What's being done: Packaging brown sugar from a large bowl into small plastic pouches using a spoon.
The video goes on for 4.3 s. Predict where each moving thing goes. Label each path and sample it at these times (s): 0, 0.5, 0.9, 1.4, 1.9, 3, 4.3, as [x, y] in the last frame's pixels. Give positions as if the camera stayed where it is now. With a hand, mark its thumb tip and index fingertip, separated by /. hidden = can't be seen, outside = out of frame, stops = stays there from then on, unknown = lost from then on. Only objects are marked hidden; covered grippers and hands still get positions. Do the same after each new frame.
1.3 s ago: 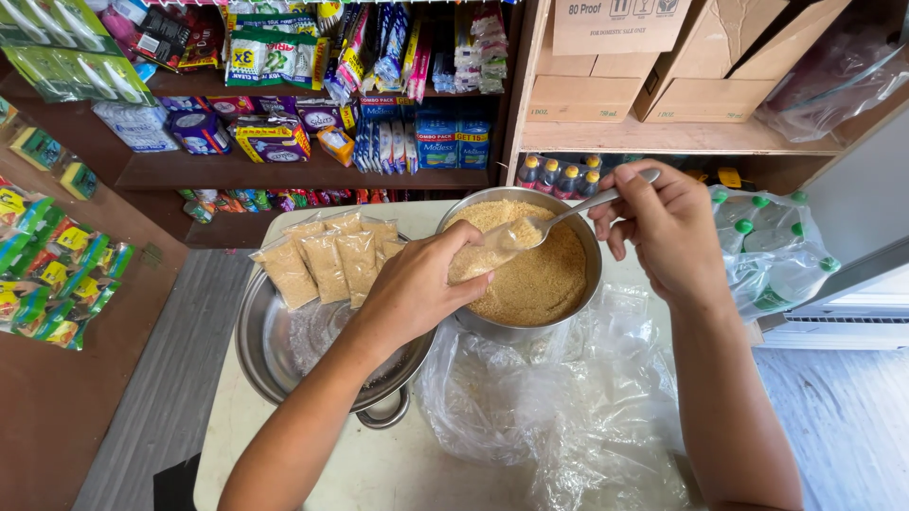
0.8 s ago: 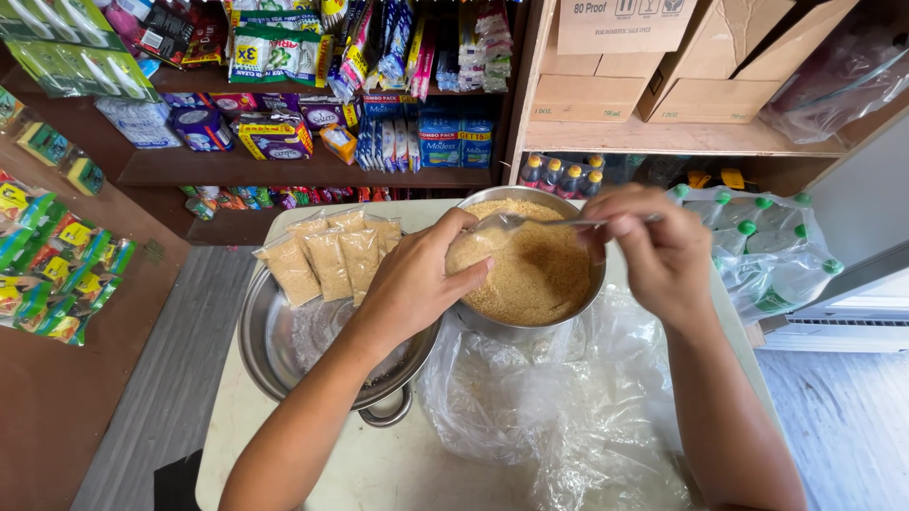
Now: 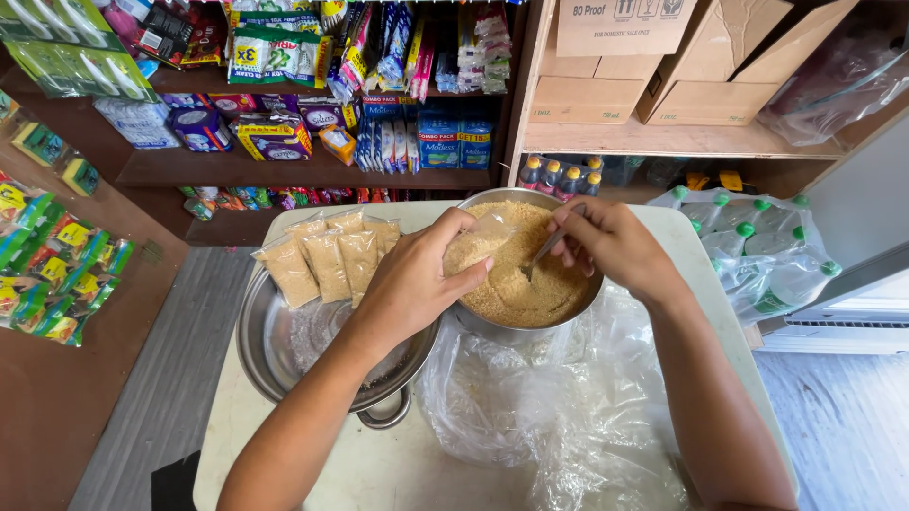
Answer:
metal spoon: [550, 243] [598, 199] [567, 213] [540, 235] [586, 230] [597, 199] [579, 243]
right hand: [563, 215]/[554, 230] [659, 158]/[638, 174] [615, 179]/[594, 193] [578, 234]/[563, 232] [603, 197]/[599, 206] [652, 161]/[633, 178] [590, 224]/[586, 227]

